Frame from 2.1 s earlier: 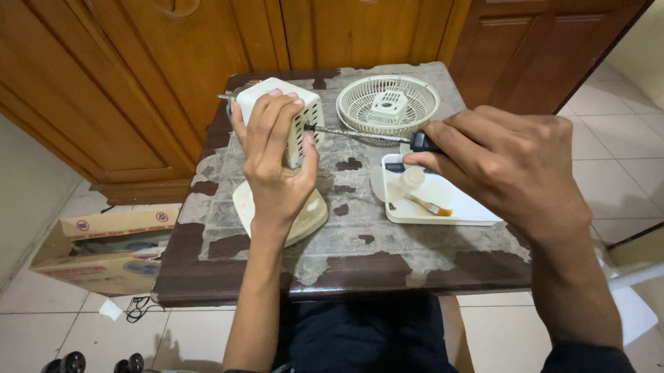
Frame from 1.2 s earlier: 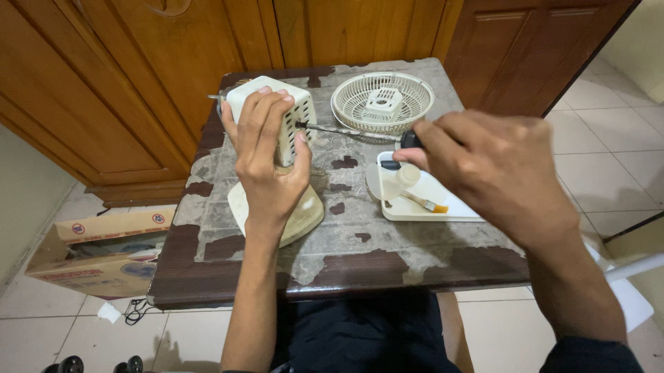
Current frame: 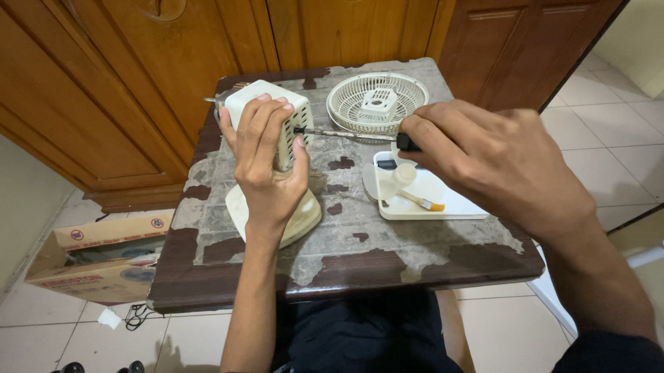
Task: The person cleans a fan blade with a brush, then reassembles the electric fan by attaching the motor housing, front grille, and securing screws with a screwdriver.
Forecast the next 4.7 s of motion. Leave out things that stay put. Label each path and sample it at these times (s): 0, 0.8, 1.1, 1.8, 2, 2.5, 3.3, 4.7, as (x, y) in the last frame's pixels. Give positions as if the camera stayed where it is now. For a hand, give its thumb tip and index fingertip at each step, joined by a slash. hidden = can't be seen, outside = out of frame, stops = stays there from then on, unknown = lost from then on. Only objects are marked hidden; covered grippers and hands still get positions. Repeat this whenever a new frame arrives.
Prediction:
black and red screwdriver: (392, 138) (389, 144) (391, 144) (392, 139) (392, 140) (392, 140) (393, 137) (387, 157)
left hand: (298, 140)/(293, 110) (298, 138)/(293, 107) (298, 138)/(294, 108) (299, 139)/(295, 110) (299, 140)/(294, 111) (297, 139)/(293, 109) (300, 142)/(296, 112) (302, 147)/(273, 100)
right hand: (413, 160)/(424, 129) (406, 178)/(410, 133) (405, 162)/(417, 131) (403, 158)/(426, 135) (409, 149)/(414, 126) (410, 164)/(414, 126) (402, 151)/(419, 128) (395, 181)/(409, 157)

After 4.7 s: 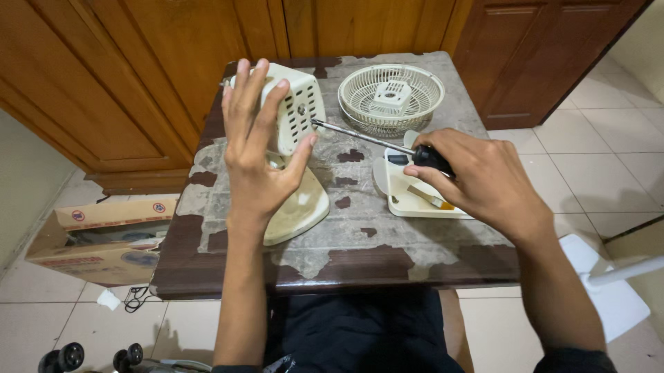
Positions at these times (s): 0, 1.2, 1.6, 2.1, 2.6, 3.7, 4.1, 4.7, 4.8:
black and red screwdriver: (399, 149) (297, 72) (293, 68) (299, 72) (341, 54) (349, 160) (341, 163) (347, 174) (353, 193)
white vented motor cover: (288, 107) (269, 97) (272, 101) (276, 101) (311, 86) (350, 173) stops
fan stand with motor: (297, 191) (266, 168) (266, 170) (265, 168) (261, 158) stops
left hand: (313, 135)/(286, 84) (233, 124)/(216, 91) (234, 120)/(225, 92) (233, 121)/(225, 92) (234, 123)/(225, 95) (228, 123)/(224, 94) (229, 123)/(224, 96) (242, 136)/(208, 109) (244, 148)/(229, 117)
right hand: (408, 174)/(422, 150) (273, 116)/(310, 92) (282, 115)/(315, 88) (293, 124)/(322, 99) (327, 101)/(359, 79) (349, 178)/(370, 159) (338, 178)/(360, 166) (355, 184)/(361, 173) (361, 206)/(366, 197)

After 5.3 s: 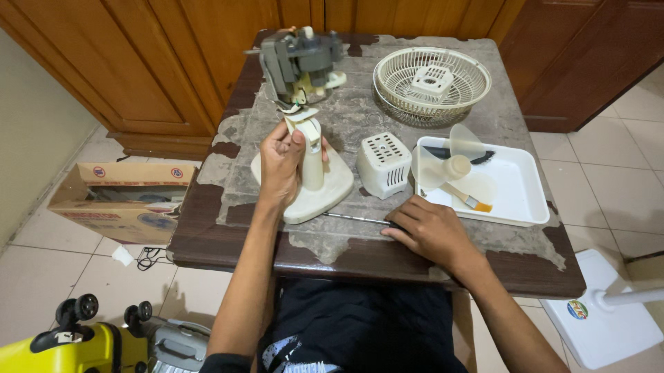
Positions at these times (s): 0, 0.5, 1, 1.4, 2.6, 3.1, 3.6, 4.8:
fan stand with motor: (307, 135) (298, 122) (301, 121) (296, 117) (224, 180) stops
cream rear fan grille: (433, 81) (433, 81) (433, 81) (426, 82) (376, 105) (364, 144) (311, 117) (272, 52)
left hand: (298, 135)/(314, 124) (315, 112)/(289, 107) (324, 128)/(324, 111) (326, 120)/(309, 113) (398, 216)/(355, 161) (317, 231)/(307, 145) (187, 143)/(211, 98) (179, 86)/(148, 47)
right hand: (384, 234)/(393, 219) (380, 229)/(389, 214) (395, 141)/(406, 130) (420, 119)/(414, 100) (346, 216)/(353, 189) (417, 131)/(465, 71) (410, 116)/(399, 96) (368, 75)/(386, 35)

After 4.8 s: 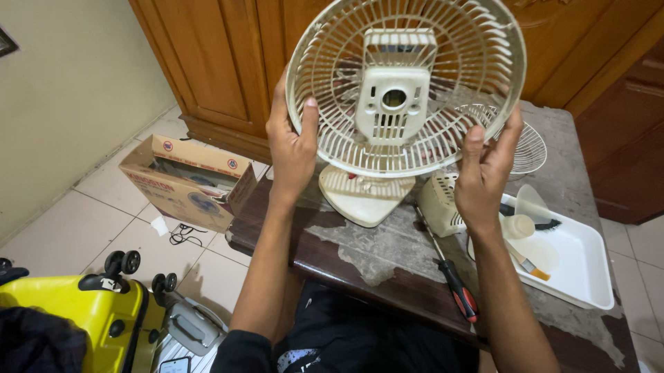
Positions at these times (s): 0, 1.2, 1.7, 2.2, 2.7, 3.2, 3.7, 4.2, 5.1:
cream rear fan grille: (399, 91) (377, 124) (377, 112) (390, 111) (390, 123) (390, 130) (372, 165) (390, 189) (404, 97)
left hand: (310, 101)/(298, 65) (289, 163)/(281, 143) (313, 151)/(278, 128) (333, 144)/(303, 119) (337, 154)/(305, 126) (339, 157)/(312, 129) (296, 137)/(288, 124) (351, 130)/(353, 101) (328, 123)/(303, 97)
right hand: (475, 128)/(501, 96) (444, 184)/(480, 130) (462, 133)/(477, 99) (476, 126)/(495, 94) (479, 139)/(497, 107) (473, 140)/(489, 107) (467, 192)/(505, 140) (461, 197)/(456, 185) (457, 136)/(437, 151)

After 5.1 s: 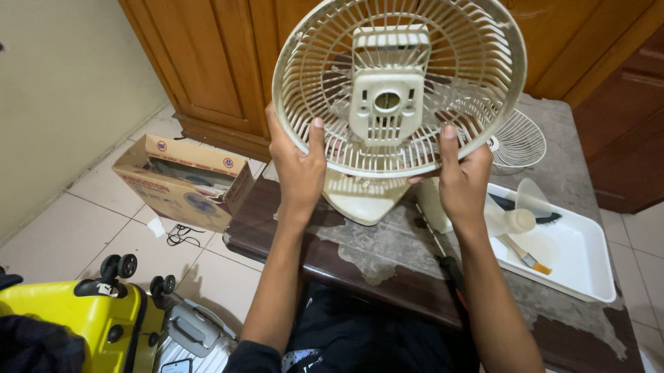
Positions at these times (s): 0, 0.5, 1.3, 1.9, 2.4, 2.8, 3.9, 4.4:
cream rear fan grille: (393, 91) (394, 83) (384, 97) (388, 82) (388, 81) (388, 83) (402, 105) (404, 93)
left hand: (317, 120)/(290, 93) (322, 109)/(295, 82) (322, 120)/(295, 100) (328, 103)/(301, 80) (327, 103)/(309, 81) (328, 103)/(324, 86) (330, 128)/(335, 124) (333, 118)/(342, 133)
right hand: (448, 129)/(428, 145) (447, 120)/(443, 118) (438, 136)/(446, 120) (440, 118)/(442, 109) (436, 123)/(436, 115) (429, 126)/(435, 114) (382, 166)/(384, 157) (386, 160)/(387, 148)

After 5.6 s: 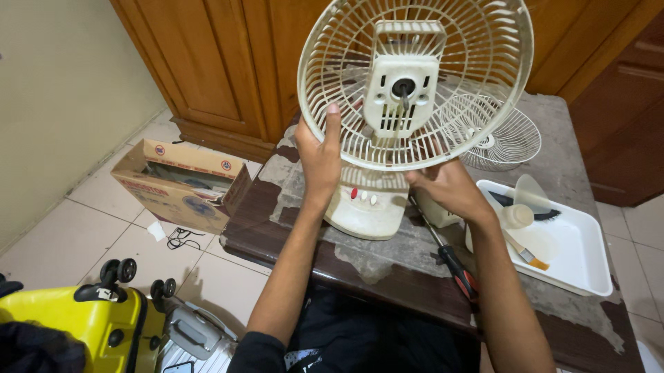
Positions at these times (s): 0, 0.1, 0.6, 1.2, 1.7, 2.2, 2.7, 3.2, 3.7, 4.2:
cream rear fan grille: (408, 79) (406, 81) (410, 83) (407, 81) (412, 66) (412, 65) (412, 63) (411, 65) (411, 65) (423, 68)
left hand: (333, 106)/(338, 100) (331, 108)/(337, 105) (332, 106)/(340, 115) (331, 107)/(340, 119) (335, 98)/(335, 85) (335, 97)/(344, 94) (333, 97)/(344, 99) (333, 95)/(343, 93) (331, 96)/(344, 96) (352, 136)/(330, 121)
right hand: (402, 176)/(411, 144) (419, 163)/(419, 135) (405, 184)/(409, 160) (389, 153)/(393, 139) (389, 141)/(391, 138) (377, 168)/(384, 137) (440, 148)/(435, 167) (460, 134)/(435, 151) (468, 134)/(450, 163) (472, 163)/(427, 168)

